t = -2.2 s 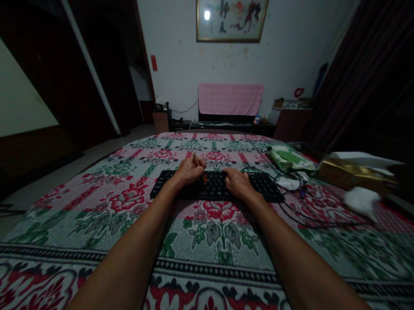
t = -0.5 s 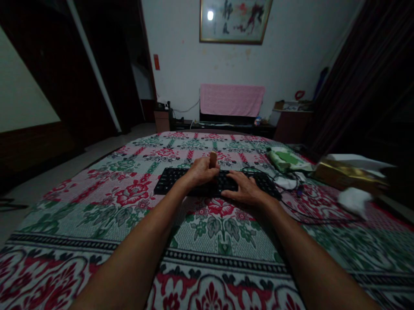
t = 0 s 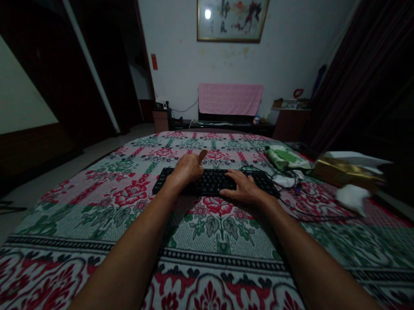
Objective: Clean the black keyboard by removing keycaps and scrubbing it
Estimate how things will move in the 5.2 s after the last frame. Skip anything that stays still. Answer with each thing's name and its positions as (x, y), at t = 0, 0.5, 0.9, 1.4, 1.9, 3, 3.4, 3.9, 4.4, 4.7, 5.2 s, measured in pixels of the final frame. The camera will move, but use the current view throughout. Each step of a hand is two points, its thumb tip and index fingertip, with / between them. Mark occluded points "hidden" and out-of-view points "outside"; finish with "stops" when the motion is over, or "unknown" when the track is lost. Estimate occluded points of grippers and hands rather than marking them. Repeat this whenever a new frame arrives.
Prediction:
wooden-handled brush: (201, 158) (207, 161) (212, 162) (213, 165) (218, 167) (200, 160) (201, 159) (195, 157) (195, 160) (191, 158) (202, 160)
left hand: (199, 167)/(199, 167) (206, 171)/(207, 172) (211, 171)/(213, 172) (211, 176)/(215, 176) (217, 179)/(222, 178) (202, 169)/(204, 168) (202, 168)/(204, 167) (194, 168)/(195, 167) (196, 170)/(199, 170) (190, 171)/(192, 170) (207, 166)/(208, 164)
right hand: (221, 192)/(224, 175) (221, 192)/(224, 175) (222, 192)/(223, 176) (223, 192)/(223, 175) (223, 195)/(223, 176) (230, 191)/(225, 176) (228, 180)/(225, 176) stops

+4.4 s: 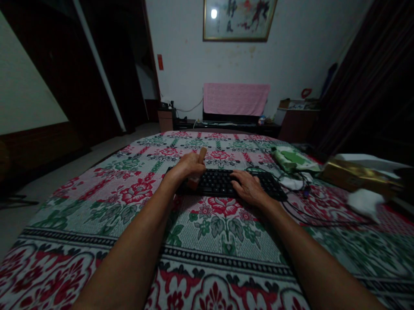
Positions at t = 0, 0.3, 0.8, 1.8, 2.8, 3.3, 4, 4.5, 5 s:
wooden-handled brush: (201, 160) (197, 158) (208, 160) (195, 156) (201, 161) (192, 157) (181, 155) (182, 160) (165, 159)
left hand: (202, 170)/(204, 170) (195, 171)/(197, 170) (212, 166)/(214, 164) (198, 161)/(196, 164) (206, 161)/(207, 164) (195, 158)/(194, 161) (185, 159)/(184, 162) (187, 162)/(188, 164) (169, 160)/(170, 164)
right hand: (233, 181)/(229, 176) (233, 181)/(230, 176) (233, 182)/(229, 176) (233, 181)/(230, 176) (229, 182)/(224, 179) (229, 182)/(224, 178) (221, 188)/(218, 182) (218, 192)/(216, 184) (218, 195)/(216, 183)

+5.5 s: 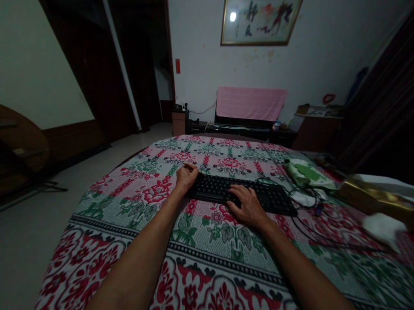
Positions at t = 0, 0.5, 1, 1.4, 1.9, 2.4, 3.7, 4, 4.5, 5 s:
left hand: (195, 169)/(195, 169) (201, 171)/(202, 171) (189, 167)/(189, 167) (191, 167)/(192, 166) (191, 167)/(192, 166) (190, 168)/(189, 167) (187, 169)/(185, 167) (192, 170)/(193, 166) (199, 173)/(200, 171) (187, 170)/(187, 167)

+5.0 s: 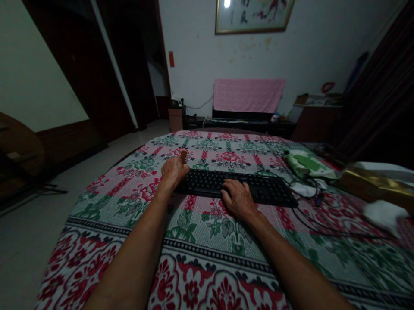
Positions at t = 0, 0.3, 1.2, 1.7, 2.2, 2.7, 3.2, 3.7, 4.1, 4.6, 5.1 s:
wooden-handled brush: (183, 158) (195, 163) (194, 163) (194, 161) (192, 163) (191, 163) (194, 161) (209, 169) (220, 177) (221, 179) (232, 180)
left hand: (185, 166)/(185, 163) (198, 168)/(199, 166) (197, 170)/(198, 169) (196, 169)/(197, 166) (193, 172)/(195, 171) (190, 174)/(192, 174) (195, 168)/(197, 167) (211, 173)/(212, 173) (216, 179)/(220, 178) (215, 179)/(219, 176) (230, 183)/(233, 181)
right hand: (223, 191)/(222, 187) (223, 191)/(222, 187) (223, 191)/(222, 187) (224, 191)/(222, 187) (224, 191)/(222, 187) (223, 191)/(222, 187) (223, 191)/(221, 187) (227, 187)/(223, 173) (223, 182)/(222, 174) (221, 182)/(219, 177) (235, 184)/(234, 181)

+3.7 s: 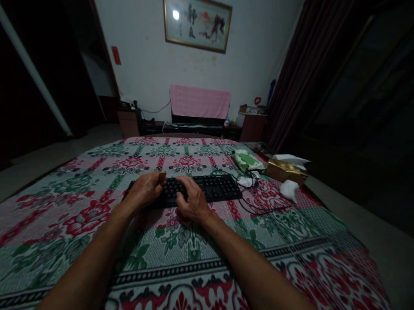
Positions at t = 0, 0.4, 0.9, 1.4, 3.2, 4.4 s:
wooden-handled brush: (161, 177) (173, 184) (174, 186) (186, 185) (262, 182) hidden
white wet wipe: (246, 182) (246, 182) (246, 182) (246, 182) (246, 182) (262, 178)
left hand: (164, 182)/(166, 181) (170, 187)/(174, 184) (169, 187)/(173, 183) (184, 188)/(187, 185) (202, 189)/(204, 185) (202, 189)/(204, 186)
right hand: (179, 194)/(174, 180) (174, 190)/(173, 182) (172, 190)/(170, 185) (188, 189)/(188, 186) (266, 181)/(263, 181) (271, 166)/(268, 165)

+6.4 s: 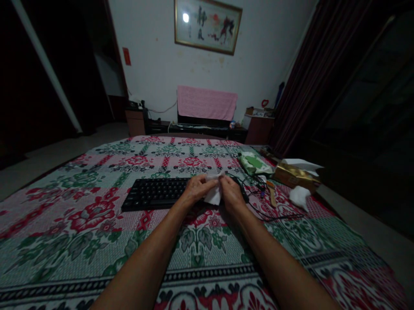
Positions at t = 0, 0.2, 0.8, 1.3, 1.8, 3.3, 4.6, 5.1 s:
white wet wipe: (213, 190) (214, 186) (229, 183) (231, 185) (235, 189) (228, 182) (253, 172) (219, 184)
left hand: (215, 183)/(214, 181) (210, 176)/(210, 181) (182, 173)/(184, 171) (153, 175)/(146, 174) (153, 178)/(148, 181) (212, 190)/(208, 185) (210, 210)/(213, 178) (208, 211)/(209, 179)
right hand: (219, 177)/(216, 177) (217, 177)/(213, 180) (232, 179)/(227, 180) (237, 182)/(232, 183) (239, 183)/(237, 187) (235, 184)/(229, 181) (259, 170)/(254, 169) (229, 173)/(224, 172)

